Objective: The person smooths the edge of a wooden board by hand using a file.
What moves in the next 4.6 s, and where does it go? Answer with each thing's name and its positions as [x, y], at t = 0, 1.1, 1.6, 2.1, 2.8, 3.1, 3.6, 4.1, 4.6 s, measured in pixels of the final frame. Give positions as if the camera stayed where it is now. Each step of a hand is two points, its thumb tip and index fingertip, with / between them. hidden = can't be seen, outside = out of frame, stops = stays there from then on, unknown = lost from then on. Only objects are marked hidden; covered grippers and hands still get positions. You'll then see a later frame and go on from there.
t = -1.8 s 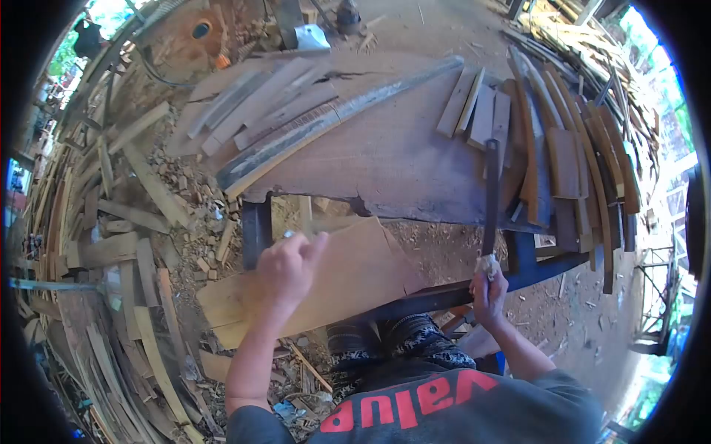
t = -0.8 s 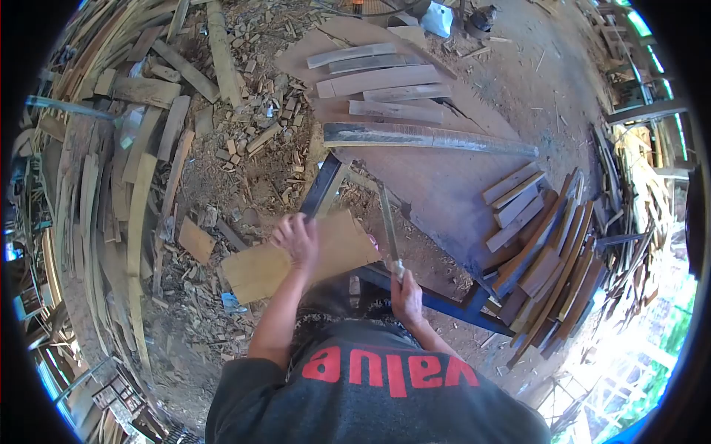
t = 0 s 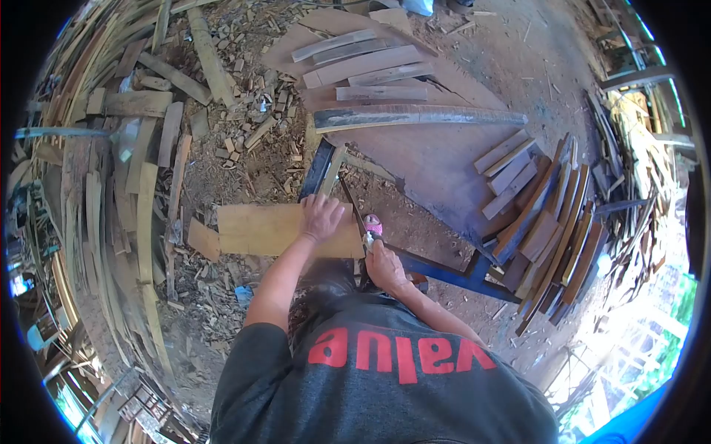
long metal hand file: [358, 216] [353, 236] [353, 237] [353, 219] [352, 223] [354, 231] [352, 213] stops
right hand: [371, 253]/[377, 251] [351, 277]/[354, 276] [350, 270]/[354, 268] [351, 252]/[355, 250] [350, 263]/[355, 260] [353, 267]/[356, 266] [352, 252]/[356, 249] [352, 246]/[356, 242] [352, 251]/[356, 247]

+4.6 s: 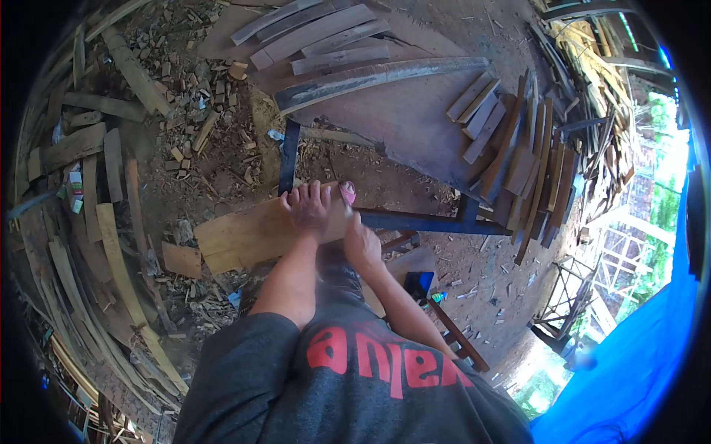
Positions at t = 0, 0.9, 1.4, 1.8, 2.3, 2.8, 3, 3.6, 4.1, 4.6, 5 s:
long metal hand file: [341, 190] [342, 193] [349, 206] [348, 207] [350, 217] [351, 212] [339, 184] [351, 211] [345, 199] [341, 187] [341, 185]
right hand: [352, 230]/[355, 224] [354, 235]/[357, 229] [359, 247]/[363, 241] [358, 247]/[363, 242] [364, 260]/[368, 257] [363, 255]/[366, 249] [352, 224]/[353, 217] [363, 248]/[367, 244] [360, 238]/[363, 234] [354, 223]/[357, 218] [354, 223]/[357, 218]

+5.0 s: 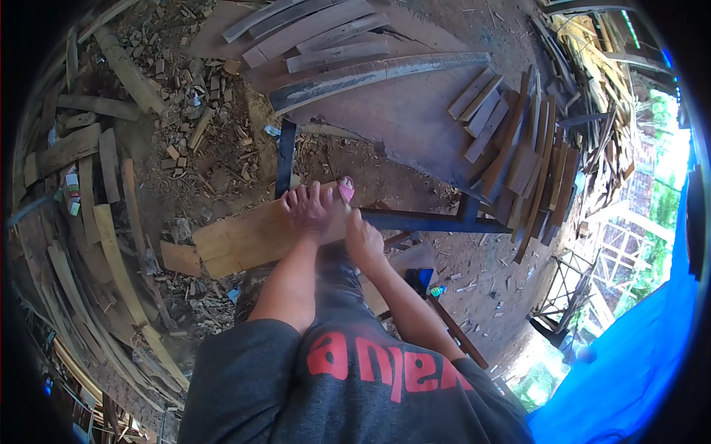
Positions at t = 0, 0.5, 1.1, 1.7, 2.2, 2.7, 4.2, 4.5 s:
wide tan wooden board: [270, 231] [270, 230] [273, 231] [272, 231] [273, 230] [281, 228] [287, 233] [289, 235]
long metal hand file: [339, 186] [337, 181] [351, 210] [337, 181] [339, 186] [350, 209] [356, 221] [351, 229]
left hand: [328, 189]/[316, 184] [328, 191]/[315, 185] [329, 190]/[316, 184] [332, 191]/[317, 182] [337, 195]/[321, 186] [338, 192]/[323, 184] [346, 201]/[338, 188] [346, 200]/[336, 189]
right hand: [353, 226]/[356, 221] [348, 221]/[352, 216] [366, 250]/[369, 245] [348, 212]/[350, 207] [350, 221]/[354, 218] [359, 239]/[362, 233] [357, 253]/[363, 249] [352, 260]/[359, 255]

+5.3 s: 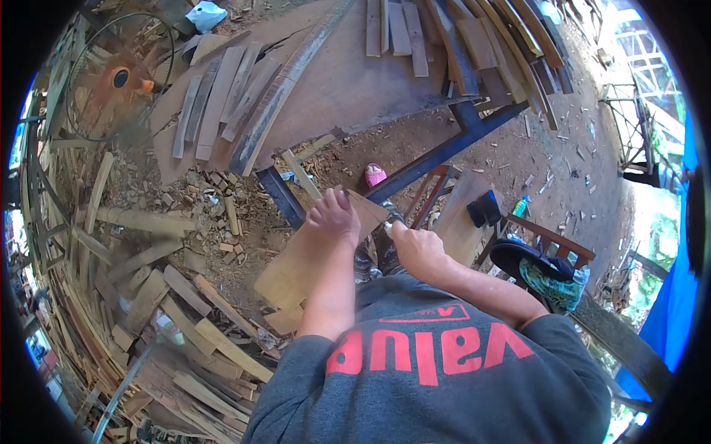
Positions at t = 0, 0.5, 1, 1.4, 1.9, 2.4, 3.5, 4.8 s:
long metal hand file: [374, 211] [354, 193] [346, 190] [347, 190] [343, 189] [347, 189] [337, 181] [344, 187]
right hand: [403, 240]/[403, 234] [377, 221]/[378, 215] [367, 212]/[369, 208] [372, 216]/[374, 211] [359, 202]/[361, 196] [368, 207]/[367, 201] [360, 202]/[361, 198] [375, 213]/[375, 208]

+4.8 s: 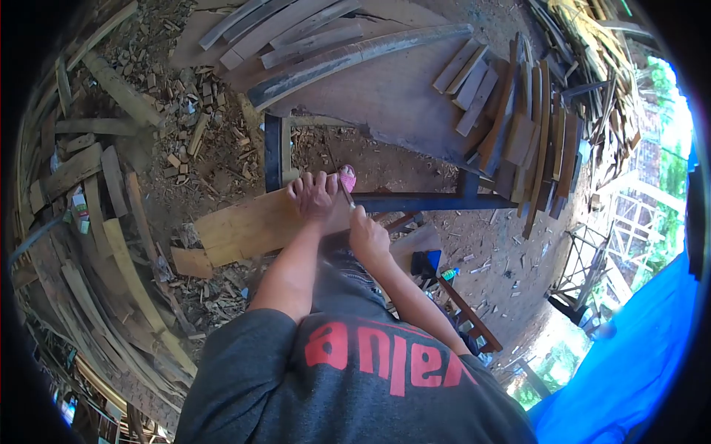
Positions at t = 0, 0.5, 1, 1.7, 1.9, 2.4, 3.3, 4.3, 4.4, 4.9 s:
long metal hand file: [341, 182] [345, 191] [342, 180] [337, 170] [352, 206] [351, 201] [341, 176] [342, 181] [343, 183] [338, 191]
right hand: [355, 223]/[357, 217] [357, 229]/[361, 225] [350, 214]/[355, 212] [351, 209]/[354, 206] [367, 249]/[370, 244] [361, 238]/[365, 233] [355, 208]/[357, 201] [355, 217]/[360, 210] [357, 227]/[363, 220] [345, 230]/[354, 222]

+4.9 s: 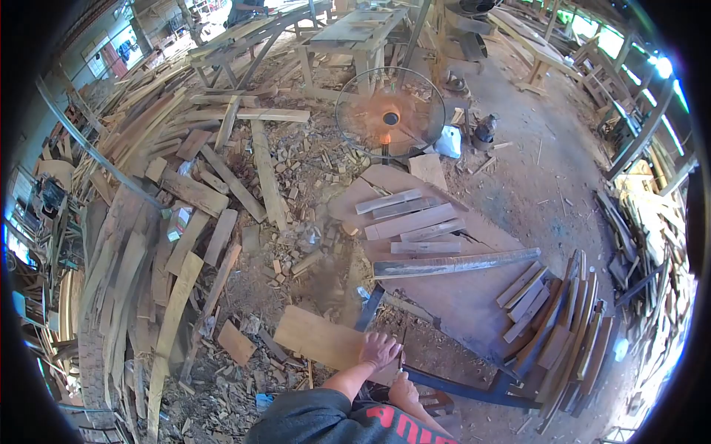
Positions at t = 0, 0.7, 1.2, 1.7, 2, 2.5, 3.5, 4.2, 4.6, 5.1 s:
right hand: [393, 382]/[402, 381] [384, 383]/[392, 384] [383, 387]/[389, 386] [382, 385]/[389, 387] [382, 387]/[389, 387] [383, 385]/[390, 384] [389, 375]/[393, 377] [397, 381]/[400, 381] [395, 369]/[400, 368] [397, 369]/[402, 369]

